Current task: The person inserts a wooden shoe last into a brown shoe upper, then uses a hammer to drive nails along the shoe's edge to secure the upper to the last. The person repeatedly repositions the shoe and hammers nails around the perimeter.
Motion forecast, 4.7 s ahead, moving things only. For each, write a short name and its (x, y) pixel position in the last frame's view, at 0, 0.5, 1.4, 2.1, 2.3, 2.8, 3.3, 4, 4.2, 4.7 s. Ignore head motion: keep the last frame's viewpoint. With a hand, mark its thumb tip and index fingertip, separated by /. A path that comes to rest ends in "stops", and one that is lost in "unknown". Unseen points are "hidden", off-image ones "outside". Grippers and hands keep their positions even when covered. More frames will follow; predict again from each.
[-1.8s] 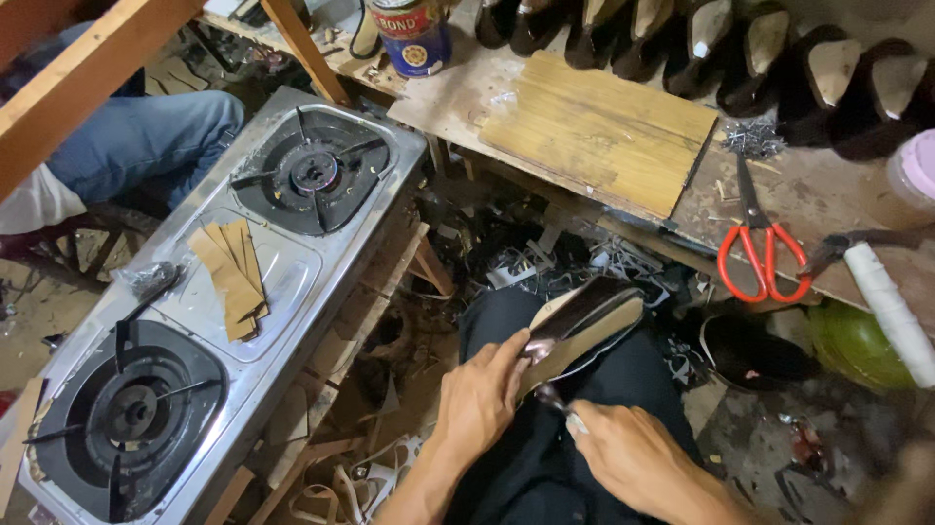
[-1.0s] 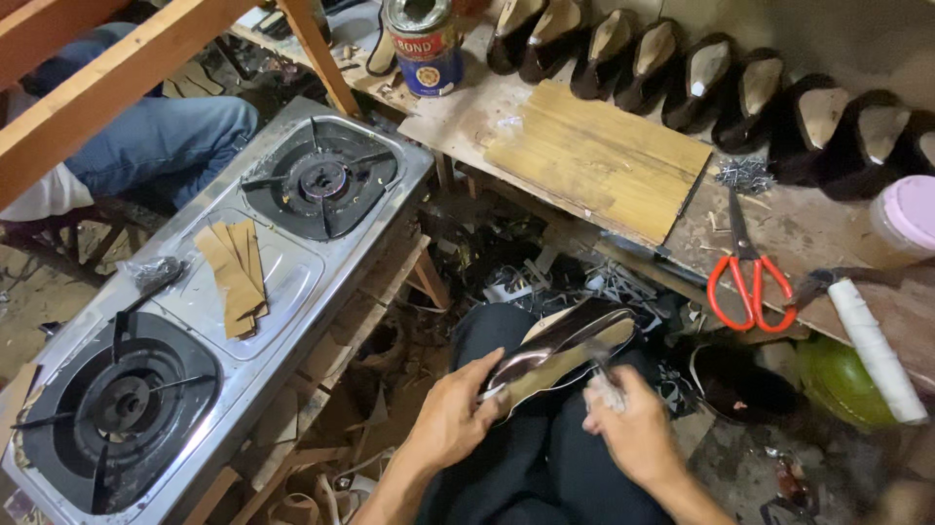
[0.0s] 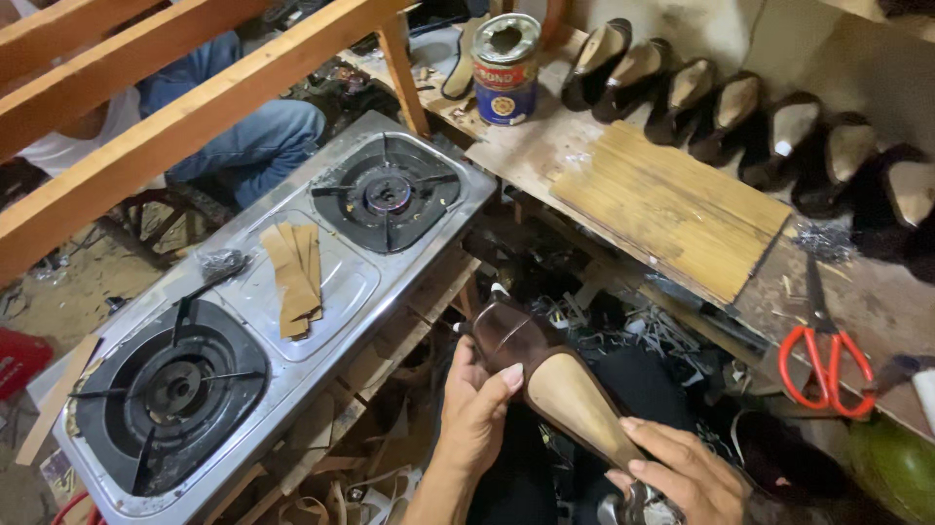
brown shoe on wooden last: (555, 386) (459, 220) (492, 338) (640, 485) (655, 504) outside outside outside outside outside
lasting pliers with white-wrapped handles: (643, 508) (517, 232) (602, 306) (679, 495) (689, 488) outside (724, 501) (714, 512) (715, 521) outside
left hand: (514, 370)/(499, 329) (526, 382)/(507, 334) (406, 361)/(398, 307) (654, 498)/(625, 421) (664, 516)/(645, 431) (669, 495)/(668, 441) (689, 518)/(680, 447) (681, 497)/(694, 453) (672, 502)/(677, 457) (671, 492)/(683, 455)
right hand: (610, 472)/(639, 452) (503, 241)/(507, 207) (573, 333)/(577, 296) (696, 524)/(676, 496) outside/(695, 477) outside/(702, 494) outside/(728, 490) outside/(744, 510) outside/(719, 491) outside/(724, 503)

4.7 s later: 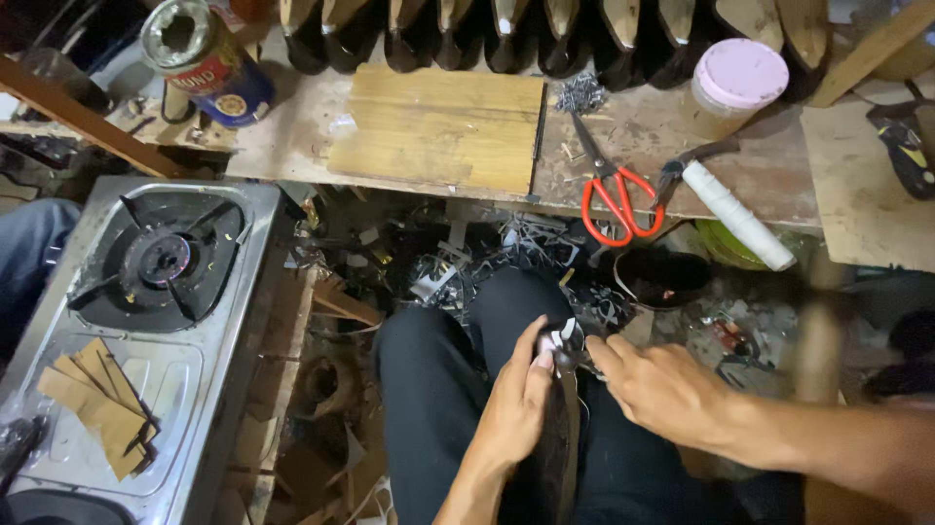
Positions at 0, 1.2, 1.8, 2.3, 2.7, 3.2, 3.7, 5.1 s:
brown shoe on wooden last: (560, 420) (537, 395) (556, 408) (563, 382) (552, 422) (562, 424) (571, 408) (525, 436)
lasting pliers with white-wrapped handles: (587, 362) (573, 355) (579, 356) (582, 357) (577, 373) (589, 381) (591, 388) (548, 433)
left hand: (542, 355)/(544, 319) (507, 380)/(500, 331) (539, 360)/(530, 319) (556, 364)/(536, 322) (540, 367)/(542, 328) (551, 371)/(550, 322) (558, 381)/(552, 334) (506, 421)/(507, 360)
right hand: (618, 379)/(593, 335) (567, 380)/(556, 370) (611, 378)/(578, 327) (613, 392)/(585, 343) (588, 396)/(580, 349) (601, 404)/(592, 357) (616, 417)/(607, 381) (570, 459)/(558, 406)

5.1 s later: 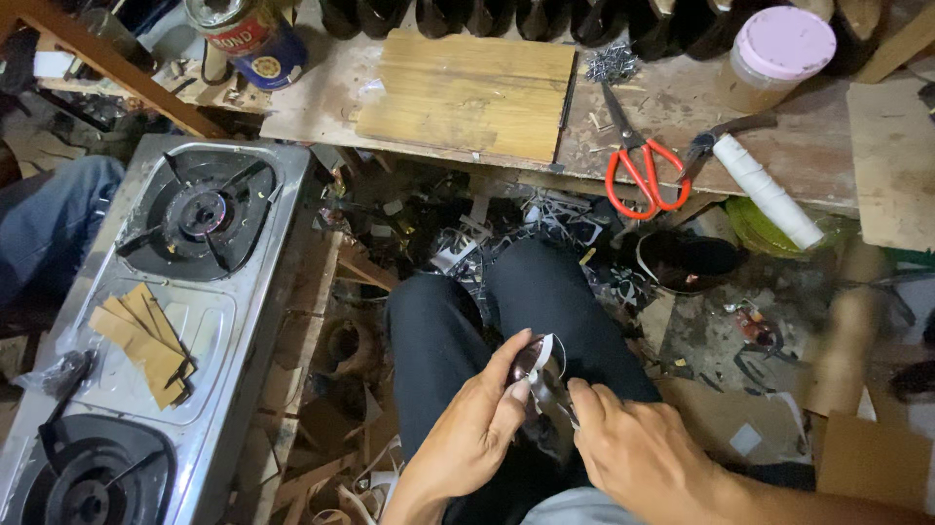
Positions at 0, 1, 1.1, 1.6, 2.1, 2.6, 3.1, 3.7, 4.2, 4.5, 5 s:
brown shoe on wooden last: (541, 405) (530, 386) (534, 382) (551, 385) (553, 389) (544, 383) (543, 381) stops
lasting pliers with white-wrapped handles: (564, 405) (592, 468) stops
hammer with white-wrapped handle: (757, 181) (757, 181) (730, 158) (617, 287) (636, 345) (541, 322) (589, 318) (539, 321) (588, 343) (577, 347) (546, 363)
left hand: (523, 390)/(526, 331) (484, 327)/(508, 299) (498, 321)/(513, 294) (534, 319)/(535, 299) (540, 321)/(539, 310) (473, 286)/(535, 282) (503, 310)/(524, 290) (460, 284)/(526, 284) (463, 286)/(527, 288) (457, 287)/(526, 284) (454, 288)/(525, 282)
right hand: (584, 433)/(575, 381) (710, 218)/(735, 180) (723, 195)/(750, 162) (629, 327)/(640, 324) (612, 366)/(600, 346) (575, 361)/(569, 326) (592, 342)/(599, 340) (557, 348)/(549, 326) (590, 366)/(578, 368) (581, 374)/(577, 349) (566, 369)/(577, 340)

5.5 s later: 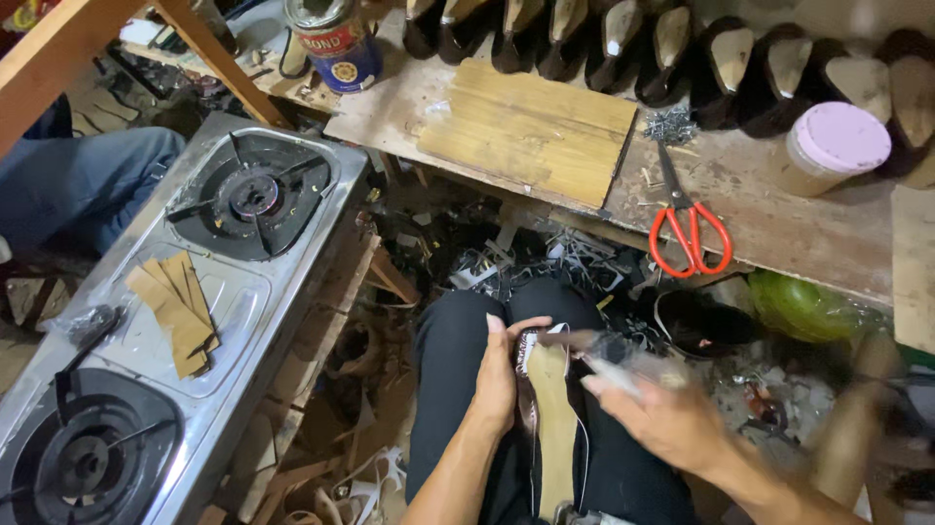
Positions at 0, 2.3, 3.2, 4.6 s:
brown shoe on wooden last: (552, 417) (103, 241) (565, 434) (524, 364)
lasting pliers with white-wrapped handles: (599, 519) hidden (625, 458) (572, 366)
hammer with white-wrapped handle: (617, 370) hidden (854, 296) (854, 296)
left hand: (491, 316)/(550, 321) (226, 197)/(227, 168) (576, 452)/(562, 386) (508, 388)/(501, 311)

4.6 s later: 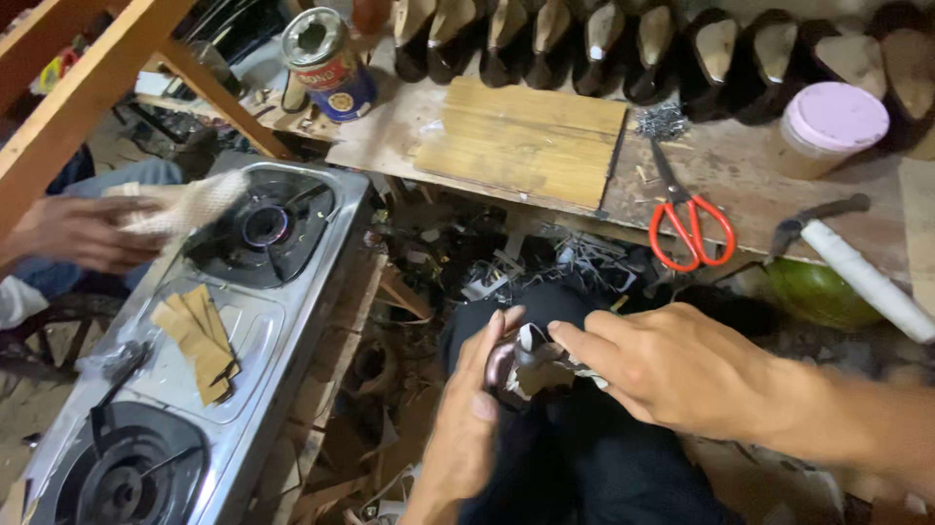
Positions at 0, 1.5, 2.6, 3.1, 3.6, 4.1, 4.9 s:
brown shoe on wooden last: (526, 367) (511, 370) (525, 375) (510, 361) (508, 362) (511, 375) (514, 387)
lasting pliers with white-wrapped handles: (576, 366) (562, 367) (571, 392) (545, 388) (540, 393) (530, 409) (529, 437)
left hand: (511, 392)/(499, 317) (495, 384)/(500, 322) (518, 384)/(504, 336) (494, 366)/(497, 328) (485, 365)/(488, 333) (480, 384)/(481, 351) (481, 406)/(482, 371)
right hand: (611, 388)/(559, 331) (593, 384)/(537, 330) (596, 423)/(556, 381) (555, 390)/(528, 334) (564, 395)/(530, 337) (566, 437)/(526, 365) (543, 452)/(518, 382)

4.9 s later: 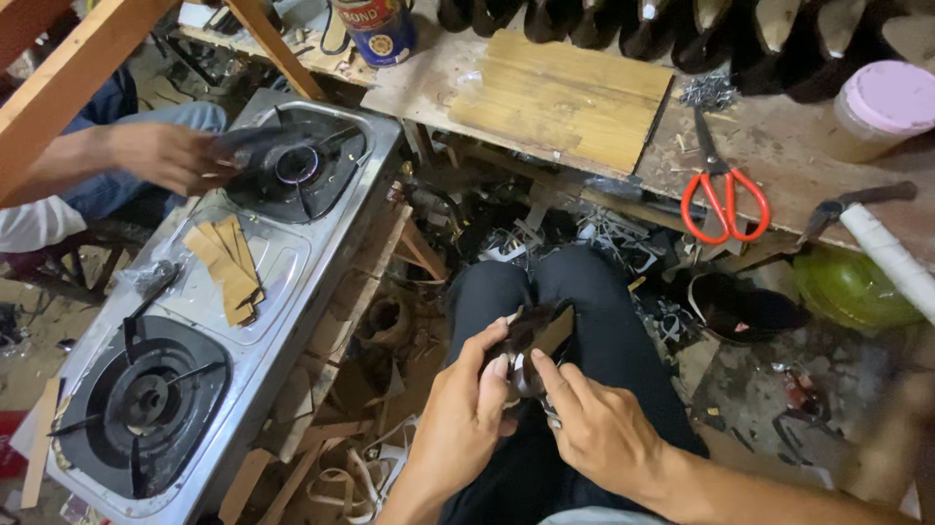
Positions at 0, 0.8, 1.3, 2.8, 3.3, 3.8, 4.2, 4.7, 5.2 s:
brown shoe on wooden last: (535, 350) (534, 360) (534, 362) (526, 359) (521, 356) (518, 357) (517, 433) (574, 401) (567, 395)
lasting pliers with white-wrapped handles: (544, 401) (555, 433) (566, 448) (572, 437) (559, 430) (626, 423) (598, 480) stops
hammer with white-wrapped handle: (884, 251) (884, 251) (884, 251) (884, 251) (884, 251) (884, 251) (884, 251) (884, 239) (906, 370)
left hand: (501, 365)/(504, 333) (516, 401)/(511, 373) (512, 414)/(507, 382) (517, 432)/(505, 401) (493, 400)/(485, 375) (471, 369)/(477, 361) (491, 368)/(486, 364) (578, 318)/(575, 303) (533, 282)/(570, 301)
right hand: (555, 417)/(538, 347) (566, 458)/(556, 395) (578, 471)/(553, 470) (576, 448)/(550, 416) (562, 446)/(549, 417) (556, 414)/(557, 401) (644, 410)/(640, 378) (865, 262)/(889, 230) (814, 401)/(776, 374)

